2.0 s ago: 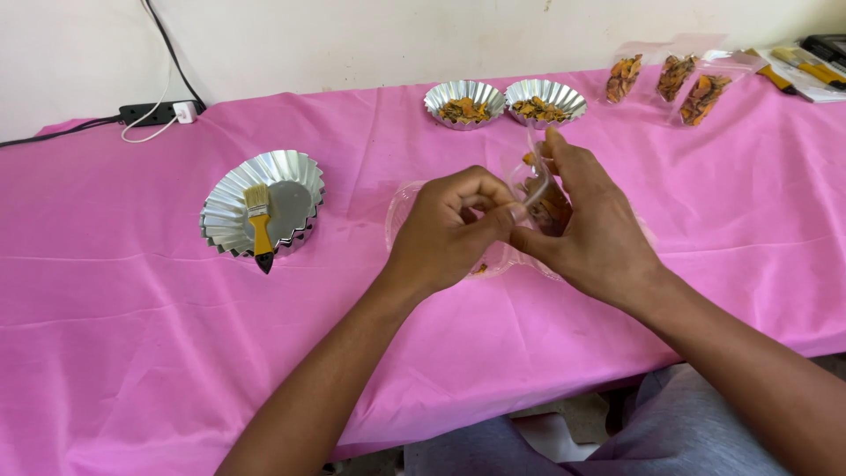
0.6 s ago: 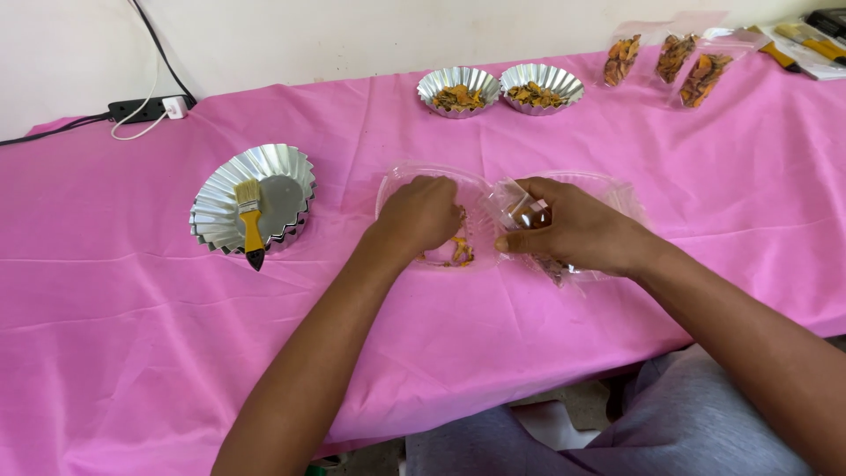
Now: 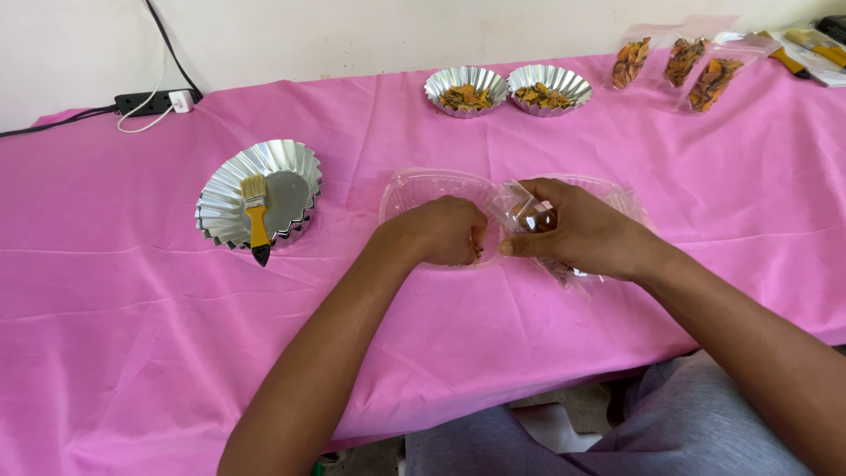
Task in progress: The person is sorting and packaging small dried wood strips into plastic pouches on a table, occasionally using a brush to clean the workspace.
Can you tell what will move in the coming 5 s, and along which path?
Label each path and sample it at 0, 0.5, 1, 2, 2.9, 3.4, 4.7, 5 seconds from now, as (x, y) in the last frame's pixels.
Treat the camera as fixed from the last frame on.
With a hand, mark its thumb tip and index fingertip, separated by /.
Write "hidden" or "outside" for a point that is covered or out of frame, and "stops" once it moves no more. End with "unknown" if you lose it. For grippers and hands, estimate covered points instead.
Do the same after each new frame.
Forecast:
clear zip pouch of dried wood strips: (534, 222) (533, 217) (524, 218) (520, 228) (520, 223) (520, 223) (513, 235) (509, 236)
left hand: (468, 257)/(475, 248) (474, 255)/(472, 252) (487, 193)/(495, 177) (471, 262)/(471, 260) (466, 199)/(484, 194) (479, 251)/(477, 246) (440, 246)/(438, 245) (432, 257)/(442, 247)
right hand: (494, 251)/(505, 206) (501, 255)/(531, 178) (503, 264)/(522, 179) (493, 264)/(511, 191) (501, 267)/(520, 188) (493, 267)/(513, 193) (499, 281)/(504, 199) (500, 282)/(501, 199)

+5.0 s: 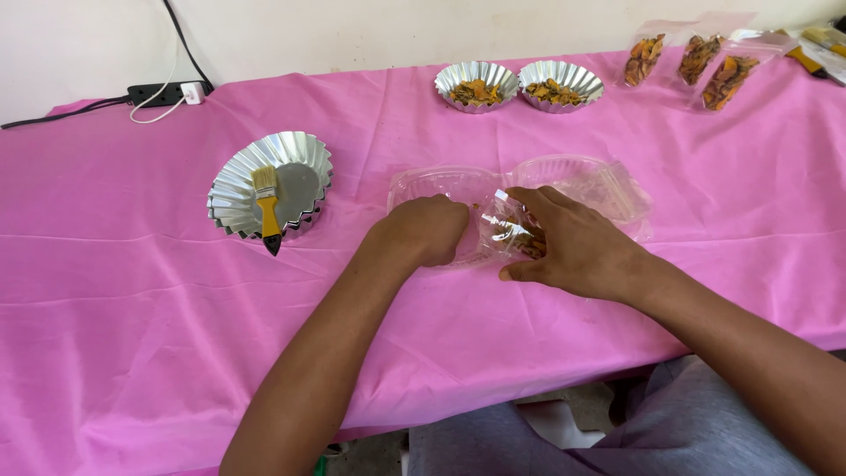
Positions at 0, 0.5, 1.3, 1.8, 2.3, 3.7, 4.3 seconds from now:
clear zip pouch of dried wood strips: (518, 230) (524, 225) (527, 218) (528, 217) (528, 217) (518, 229) (526, 208)
left hand: (440, 250)/(450, 240) (456, 218)/(473, 215) (468, 211)/(479, 209) (469, 212)/(473, 212) (467, 210)/(472, 213) (443, 230)/(439, 223) (484, 174)/(482, 189)
right hand: (507, 276)/(510, 193) (506, 271)/(515, 183) (513, 261)/(529, 186) (513, 260)/(528, 185) (513, 263)/(527, 187) (506, 271)/(515, 192) (500, 252)/(538, 159)

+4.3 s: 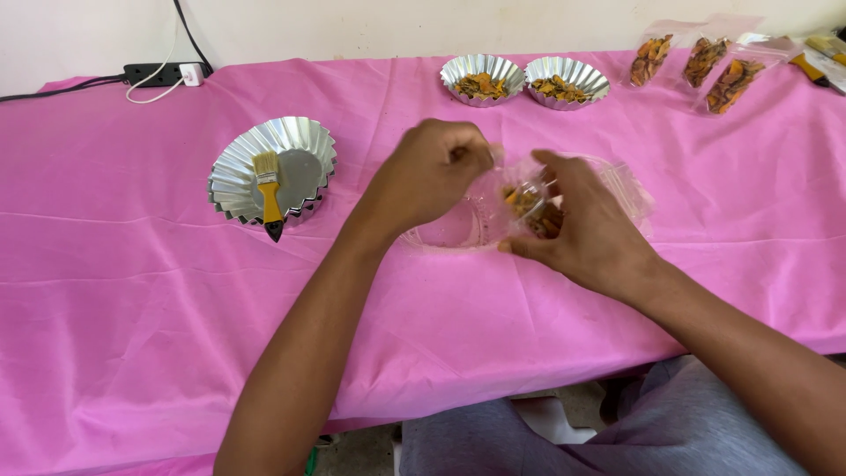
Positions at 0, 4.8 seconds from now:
clear zip pouch of dried wood strips: (531, 202) (427, 338)
left hand: (492, 166)/(488, 181) (435, 220)/(389, 276)

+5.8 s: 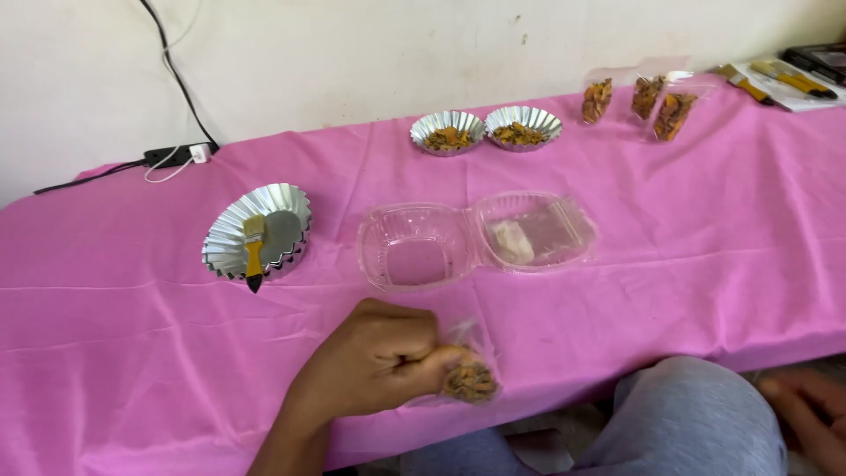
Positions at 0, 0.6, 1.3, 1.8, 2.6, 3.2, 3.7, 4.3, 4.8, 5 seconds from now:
clear zip pouch of dried wood strips: (468, 373) (537, 409) (502, 392) (431, 295) (527, 442) (532, 434) (525, 448) (533, 449) (530, 459) (535, 456)
left hand: (458, 349)/(398, 362) (513, 386)/(508, 349) (406, 360)/(425, 350) (468, 337)/(463, 334) (562, 380)/(508, 372) (500, 400)/(502, 400) (516, 408)/(488, 427) (491, 439)/(457, 445) (499, 475)/(474, 452) (509, 452)/(474, 447)
right hand: (761, 376)/(750, 377) (545, 368)/(527, 344) (531, 409)/(502, 348) (581, 329)/(526, 300) (535, 405)/(520, 399) (540, 397)/(523, 391) (529, 418)/(516, 421) (541, 415)/(529, 434) (521, 426)/(516, 443) (530, 428)/(535, 450)

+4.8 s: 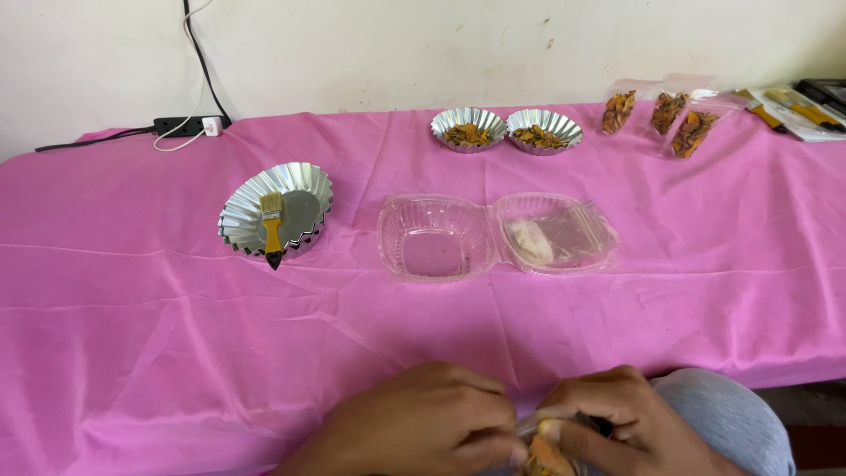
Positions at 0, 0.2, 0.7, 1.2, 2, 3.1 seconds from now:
clear zip pouch of dried wood strips: (547, 452) (550, 451) (526, 460) (564, 369) (647, 112) (637, 129)
left hand: (520, 465)/(489, 442) (526, 444)/(486, 438) (506, 445)/(471, 439) (511, 371)/(483, 374) (624, 95)/(624, 102) (615, 103)/(589, 83)
right hand: (543, 418)/(534, 436) (551, 422)/(552, 444) (539, 426)/(533, 438) (599, 375)/(584, 326) (764, 221)/(779, 211) (792, 190)/(808, 171)

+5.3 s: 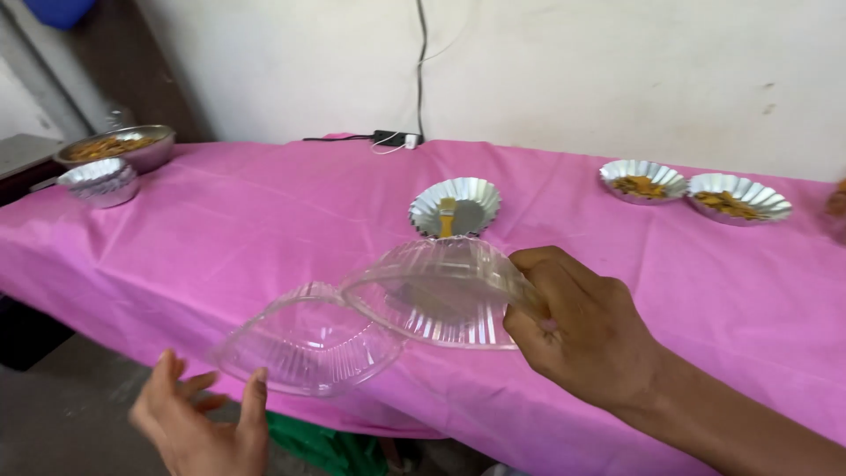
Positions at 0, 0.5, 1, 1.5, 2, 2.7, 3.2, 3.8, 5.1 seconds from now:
clear plastic clamshell container: (377, 315) (330, 364) (630, 280) outside outside outside outside outside outside
yellow-handled paintbrush: (447, 218) (447, 218) (447, 218) (447, 218) (534, 175) (562, 180) (621, 204) (753, 428) hidden
left hand: (262, 370)/(163, 353) (329, 325)/(312, 306) (405, 414)/(412, 385) (463, 267)/(449, 222) (517, 187)/(508, 201) (555, 189)/(554, 187) (603, 208)/(603, 215) (738, 357)/(773, 396) (542, 448)/(560, 417)
right hand: (535, 303)/(532, 297) (492, 373)/(506, 391) (748, 286)/(763, 279) outside outside outside outside outside outside

